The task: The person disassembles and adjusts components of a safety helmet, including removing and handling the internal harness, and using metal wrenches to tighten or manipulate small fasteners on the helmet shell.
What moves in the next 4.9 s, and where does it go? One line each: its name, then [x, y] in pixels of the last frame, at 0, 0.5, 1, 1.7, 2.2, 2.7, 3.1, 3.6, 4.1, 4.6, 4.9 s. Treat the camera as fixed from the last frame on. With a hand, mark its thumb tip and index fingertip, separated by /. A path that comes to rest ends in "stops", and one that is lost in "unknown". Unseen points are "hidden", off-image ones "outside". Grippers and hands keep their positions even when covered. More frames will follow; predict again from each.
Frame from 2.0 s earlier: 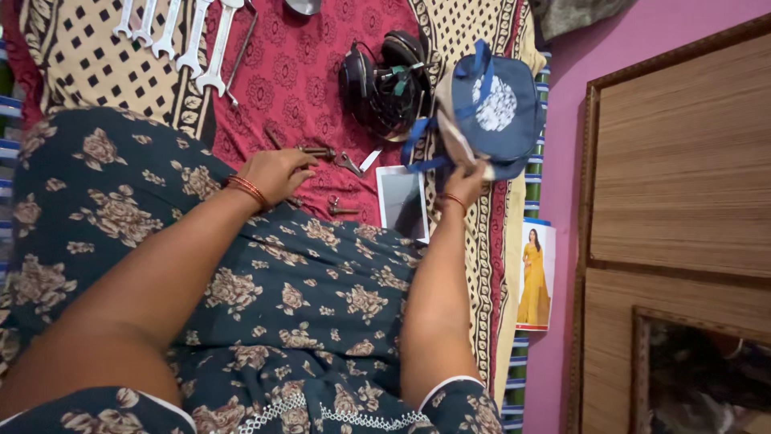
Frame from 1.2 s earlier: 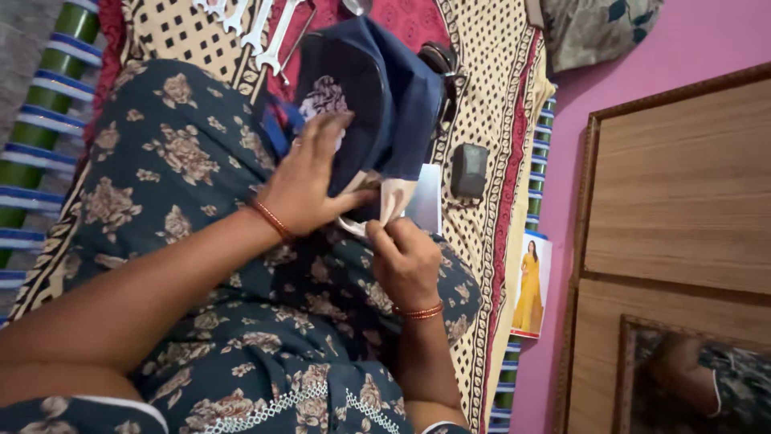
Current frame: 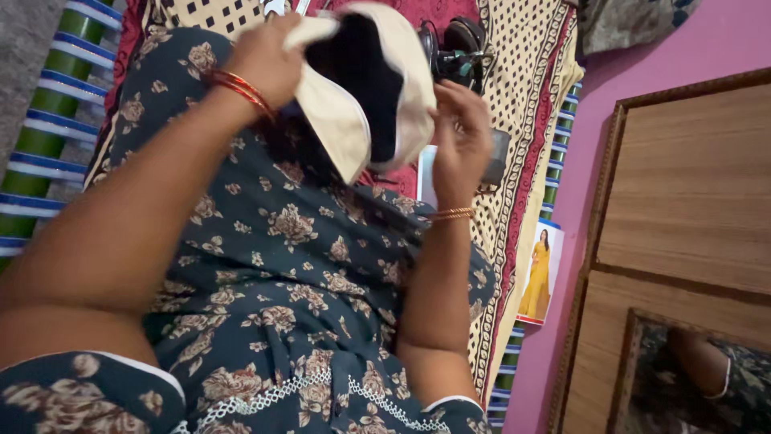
blue and cream zippered bag: [359, 90] [296, 55] [306, 62] [359, 92] [362, 100] [357, 96] [359, 93] [358, 90] [359, 96] [364, 103] [366, 104]
slim metal tool: [410, 125] [410, 125] [410, 125] [404, 158] [484, 119] hidden hidden hidden hidden hidden hidden
small rusty metal tool: hidden hidden hidden hidden hidden hidden hidden hidden [436, 126] [387, 133] hidden
left hand: [291, 47]/[295, 19] [204, 10]/[210, 1] [240, 28]/outside [320, 116]/[337, 92] [318, 143]/[341, 98] [308, 123]/[328, 73] [313, 118]/[330, 72] [311, 111]/[326, 67] [313, 128]/[333, 80] [317, 156]/[344, 113] [314, 154]/[327, 140]
right hand: [438, 111]/[439, 94] [352, 133]/[347, 108] [354, 131]/[362, 121] [389, 164]/[400, 159] [468, 147]/[469, 138] [438, 138]/[442, 132] [368, 182]/[378, 173] [372, 155]/[390, 139] [440, 121]/[446, 120] [390, 131]/[387, 128] [437, 119]/[437, 123]

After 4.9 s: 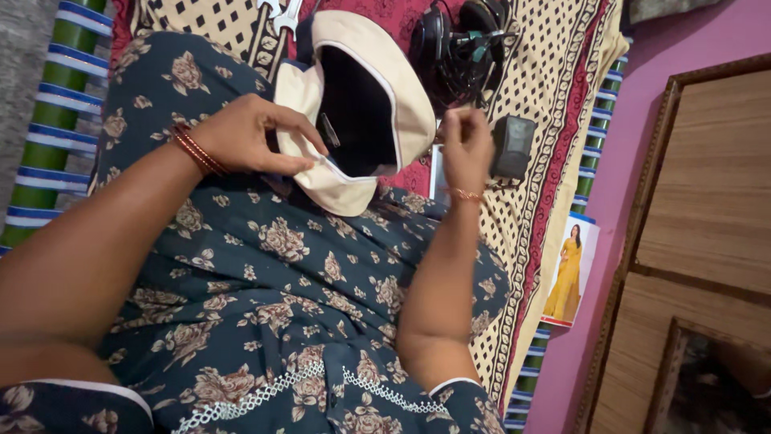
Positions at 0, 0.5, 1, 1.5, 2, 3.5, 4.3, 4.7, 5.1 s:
blue and cream zippered bag: [355, 111] [338, 99] [345, 99] [354, 107] [354, 112] [347, 103] stops
small white strip tool: [430, 132] [430, 132] [430, 132] [430, 132] [430, 132] [430, 132] [405, 151] hidden hidden
left hand: [302, 166]/[316, 151] [286, 129]/[297, 121] [288, 130]/[300, 120] [294, 150]/[297, 141] [290, 157]/[288, 150] [287, 133]/[289, 132] stops
right hand: [442, 120]/[442, 123] [367, 137]/[378, 121] [377, 152]/[392, 132] [447, 133]/[457, 130] [375, 152]/[380, 149] [368, 156]/[377, 161] [410, 150]/[423, 139] [475, 120]/[479, 118] [409, 133]/[418, 140]

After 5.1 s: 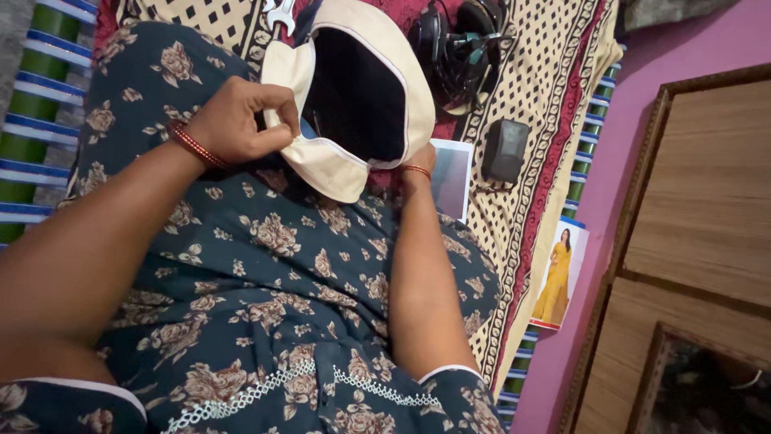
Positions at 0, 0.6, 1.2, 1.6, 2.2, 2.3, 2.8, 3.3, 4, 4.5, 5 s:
blue and cream zippered bag: [349, 96] [344, 94] [348, 99] [352, 107] [354, 108] [354, 109] [346, 104] [304, 89] [307, 85] [326, 87] [328, 79]
small dark metal tool: hidden hidden [438, 137] [475, 115] [342, 143] hidden hidden hidden hidden hidden hidden
left hand: [285, 131]/[290, 130] [280, 130]/[282, 129] [286, 133]/[288, 130] [294, 153]/[303, 137] [296, 162]/[301, 138] [295, 161]/[299, 139] [296, 151]/[302, 125] [220, 106]/[223, 115] [228, 116]/[235, 119] [261, 132]/[264, 127] [270, 126]/[271, 120]
right hand: [403, 131]/[411, 138] [418, 117]/[430, 114] [428, 136]/[441, 136] [479, 118]/[501, 118] [352, 144]/[353, 129] [355, 136]/[358, 121] [421, 106]/[425, 99] [427, 119]/[411, 104] [394, 138]/[401, 122] [355, 133]/[366, 112] [424, 10]/[431, 0]

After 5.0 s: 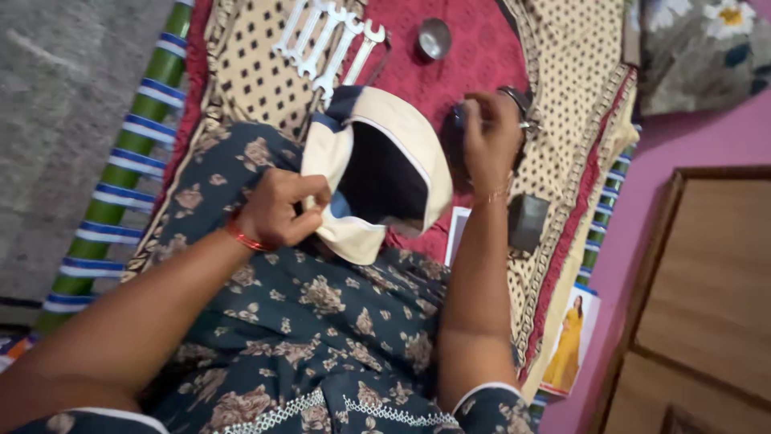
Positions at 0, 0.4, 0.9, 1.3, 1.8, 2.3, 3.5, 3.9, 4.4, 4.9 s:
small metal funnel: [434, 39] [434, 39] [470, 133] hidden hidden hidden hidden hidden hidden hidden
coiled black cable with green tie: [501, 147] [501, 147] [501, 147] [501, 147] [501, 147] [501, 147] [506, 151] [517, 181] [442, 238] hidden
white tablet: [458, 235] [458, 235] [458, 235] [458, 235] [458, 235] [473, 266] [484, 306] stops
left hand: [319, 210]/[321, 204] [327, 196]/[320, 192] [331, 207]/[327, 200] [329, 215]/[326, 206] [323, 202]/[318, 199] [324, 203]/[321, 199] [322, 201]/[319, 195] [325, 207]/[323, 200] [333, 213]/[328, 204] [336, 209]/[333, 198]
right hand: [467, 108]/[474, 100] [414, 86]/[425, 64] [462, 212]/[469, 176] [406, 259]/[405, 222] [479, 250]/[498, 244] [472, 259]/[489, 248] [485, 155]/[534, 137] [514, 177]/[543, 178] [444, 262]/[488, 219] [368, 188]/[382, 144]

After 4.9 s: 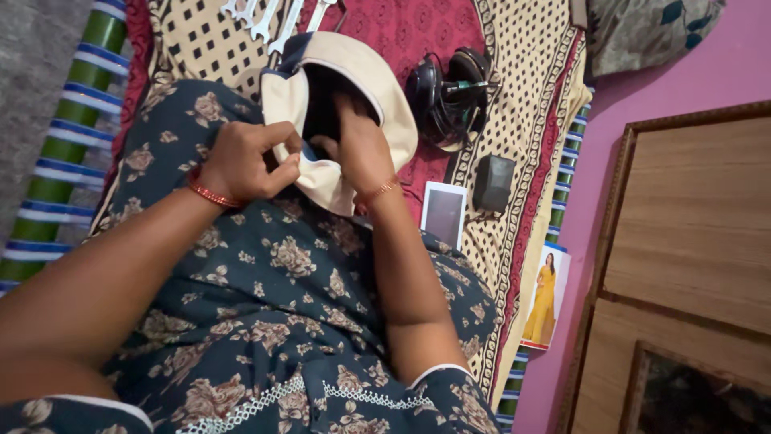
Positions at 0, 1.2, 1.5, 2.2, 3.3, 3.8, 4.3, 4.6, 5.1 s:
black headphones: [448, 94] [448, 94] [448, 94] [448, 94] [448, 94] [448, 94] [453, 123] [446, 128] [433, 120]
coiled black cable with green tie: [458, 102] [532, 99] [360, 148] hidden hidden hidden hidden hidden hidden
coiled black cable with green tie: hidden [445, 117] [445, 117] [450, 120] [420, 169] [419, 173] stops
left hand: [297, 162]/[293, 152] [298, 164]/[292, 156] [301, 164]/[294, 154] [296, 164]/[291, 155] [283, 161]/[279, 153] [281, 159]/[276, 150] [293, 158]/[287, 150] stops
right hand: [330, 146]/[339, 99] [519, 133]/[560, 94] [367, 182]/[360, 135] [454, 147]/[463, 122] [444, 143]/[445, 143] [427, 144]/[439, 140] [512, 141]/[521, 136] [505, 140]/[513, 132] [446, 169]/[450, 145]

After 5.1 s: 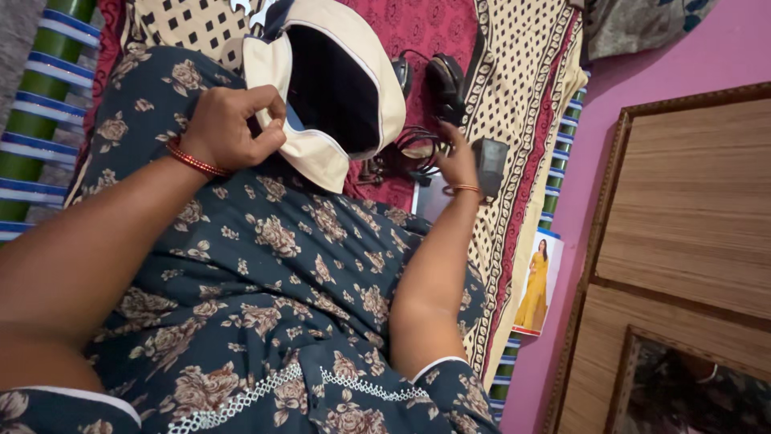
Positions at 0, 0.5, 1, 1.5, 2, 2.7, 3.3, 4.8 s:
black headphones: [428, 94] [428, 94] [428, 94] [428, 94] [428, 94] [426, 96] [506, 119] [205, 162]
coiled black cable with green tie: [416, 154] [478, 173] [336, 124] hidden hidden hidden hidden hidden
right hand: [437, 150]/[442, 126] [482, 179]/[494, 161] [354, 141]/[372, 122] [444, 102]/[444, 94] [435, 123]/[472, 105] [447, 121]/[448, 123] [563, 153]/[577, 159] [376, 188]/[385, 149]

